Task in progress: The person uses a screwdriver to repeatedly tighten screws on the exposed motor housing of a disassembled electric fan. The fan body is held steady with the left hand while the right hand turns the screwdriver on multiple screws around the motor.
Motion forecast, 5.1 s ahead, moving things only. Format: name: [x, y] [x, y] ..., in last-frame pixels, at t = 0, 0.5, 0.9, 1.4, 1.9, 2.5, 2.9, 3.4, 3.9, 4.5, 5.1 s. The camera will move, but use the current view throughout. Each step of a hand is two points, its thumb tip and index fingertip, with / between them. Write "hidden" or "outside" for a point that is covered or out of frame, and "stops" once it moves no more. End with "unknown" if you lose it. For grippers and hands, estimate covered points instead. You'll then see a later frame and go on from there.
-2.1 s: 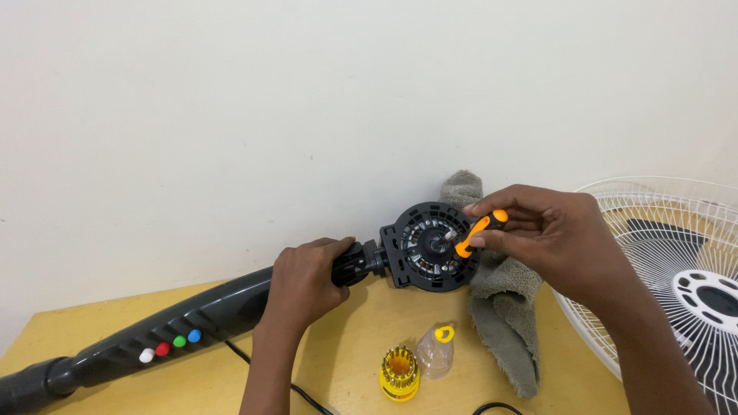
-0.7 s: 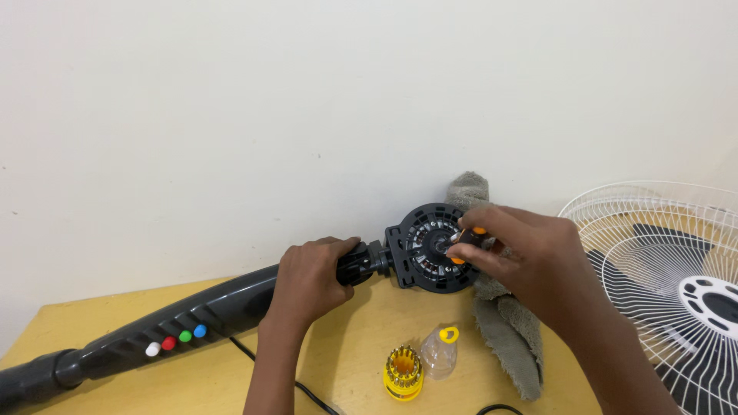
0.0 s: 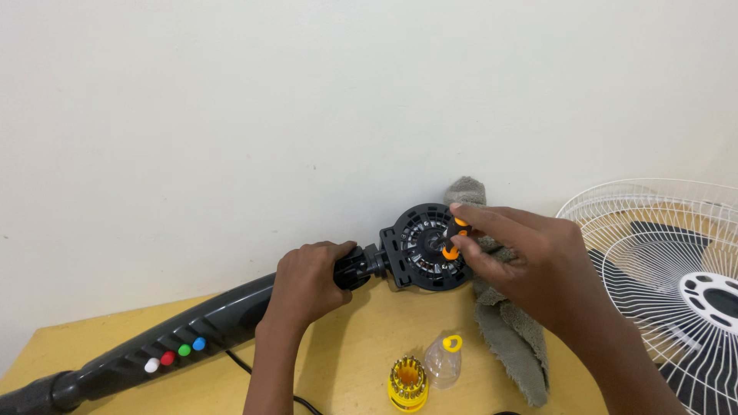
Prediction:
orange and black screwdriver: [455, 237] [456, 240] [466, 241] [474, 246] [469, 245] [466, 245] [469, 242] [471, 243] [474, 239] [464, 250] [462, 250]
right hand: [460, 245]/[456, 209] [452, 245]/[460, 219] [477, 247]/[474, 216] [474, 257]/[484, 229] [462, 258]/[468, 228] [464, 251]/[463, 220] [463, 248]/[470, 219] [461, 252]/[475, 221] [477, 250]/[466, 211] [455, 260]/[471, 235] [464, 256]/[451, 217]

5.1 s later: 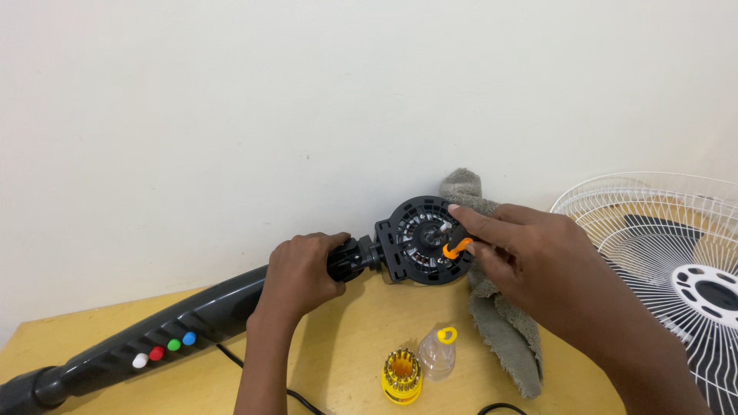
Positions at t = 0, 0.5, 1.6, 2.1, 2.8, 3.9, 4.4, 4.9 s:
orange and black screwdriver: [460, 243] [465, 238] [466, 244] [524, 211] [459, 234] [318, 371] [289, 400] outside
black pedestal fan body with exposed motor: [225, 308] [225, 308] [225, 308] [224, 307] [223, 307] [238, 277] [244, 280] [247, 278]
left hand: [331, 286]/[346, 244] [333, 287]/[346, 246] [332, 286]/[345, 244] [332, 285]/[346, 241] [337, 284]/[347, 241] [349, 262]/[350, 223] [355, 268]/[360, 225] [362, 272]/[364, 223]
right hand: [462, 249]/[449, 210] [456, 247]/[476, 230] [450, 254]/[465, 234] [515, 206]/[510, 201] [448, 267]/[451, 259] outside/[342, 412] outside outside

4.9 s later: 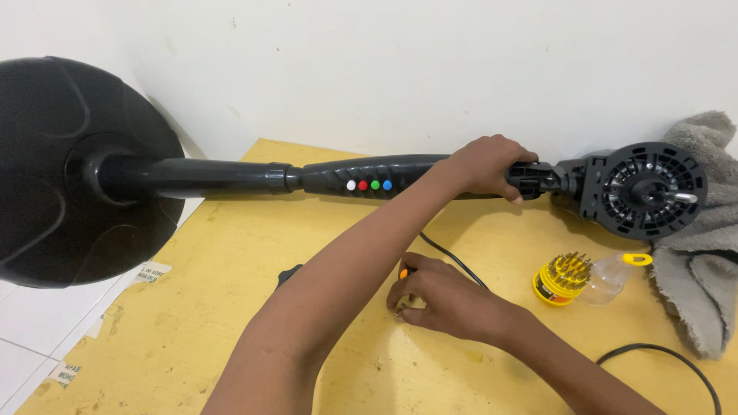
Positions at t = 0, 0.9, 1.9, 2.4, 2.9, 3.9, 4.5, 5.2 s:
orange and black screwdriver: [404, 274] outside [686, 199] [680, 200] [713, 196] [557, 339] [630, 307] [710, 177]
black pedestal fan body with exposed motor: [408, 175] [399, 185] [388, 183] [390, 182] [390, 185] [396, 180] stops
small silver screw: [399, 311] [694, 184] [638, 194] [640, 203] [607, 321] hidden hidden [650, 189]
left hand: [514, 204]/[532, 161] [504, 207]/[511, 189] [497, 212]/[502, 190] [503, 207]/[521, 181] [503, 210]/[520, 182] [508, 196]/[527, 175] [508, 197]/[527, 177] [502, 191]/[525, 178]
right hand: [401, 318]/[398, 310] [700, 186]/[693, 189] [646, 205]/[651, 209] [644, 206]/[649, 207] [657, 202]/[667, 198] [550, 367]/[557, 355] [610, 332]/[618, 329] [654, 192]/[660, 190]

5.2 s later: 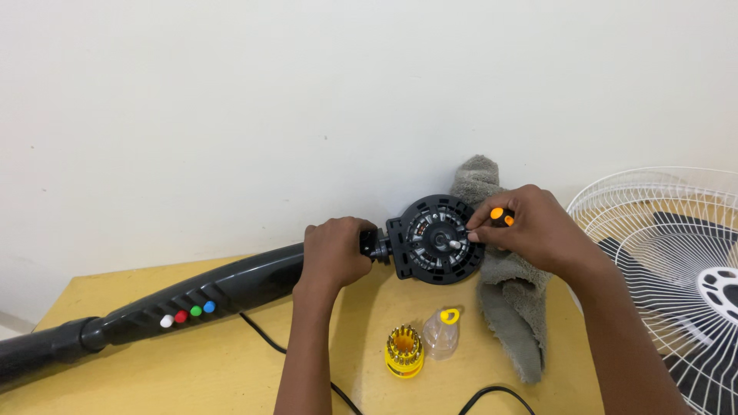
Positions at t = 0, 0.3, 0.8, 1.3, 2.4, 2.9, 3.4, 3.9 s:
orange and black screwdriver: [502, 217] [500, 221] [488, 233] [502, 223] [494, 197] [498, 196] [493, 197] [480, 197]
left hand: [355, 259]/[373, 237] [355, 259]/[373, 237] [357, 263]/[371, 242] [352, 262]/[370, 240] [362, 277]/[371, 245] stops
right hand: [468, 238]/[473, 233] [470, 241]/[472, 235] [459, 245]/[463, 242] [457, 244]/[479, 224] [486, 205]/[484, 178] [493, 203]/[492, 177] [481, 205]/[482, 179] [465, 218]/[471, 171]

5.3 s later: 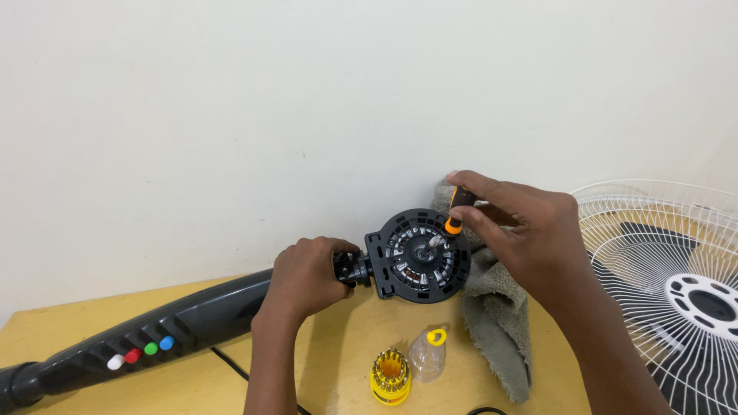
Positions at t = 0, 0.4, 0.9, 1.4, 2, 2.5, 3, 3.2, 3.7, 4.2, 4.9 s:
right hand: [457, 214]/[451, 174] [463, 224]/[445, 179] [464, 222]/[463, 174] [457, 225]/[447, 177] [467, 219]/[457, 171] [458, 229]/[454, 187] [454, 217]/[465, 190] [451, 213]/[465, 196] [456, 211]/[466, 198] [452, 215]/[466, 195] [446, 227]/[429, 178]

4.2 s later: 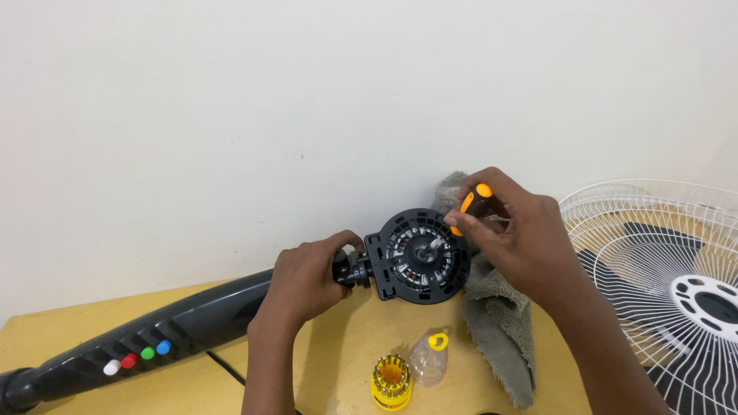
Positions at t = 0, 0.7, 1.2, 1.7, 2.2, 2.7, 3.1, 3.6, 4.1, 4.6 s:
orange and black screwdriver: [469, 211] [458, 218] [456, 214] [464, 213] [459, 211] [454, 221] [458, 213] [467, 217] [455, 218] [464, 219]
right hand: [452, 217]/[466, 197] [446, 229]/[429, 180] [450, 223]/[444, 176] [447, 227]/[451, 162] [461, 212]/[447, 160] [442, 229]/[436, 191] [448, 221]/[447, 173] [459, 224]/[461, 187] [431, 232]/[442, 177] [465, 230]/[456, 195]

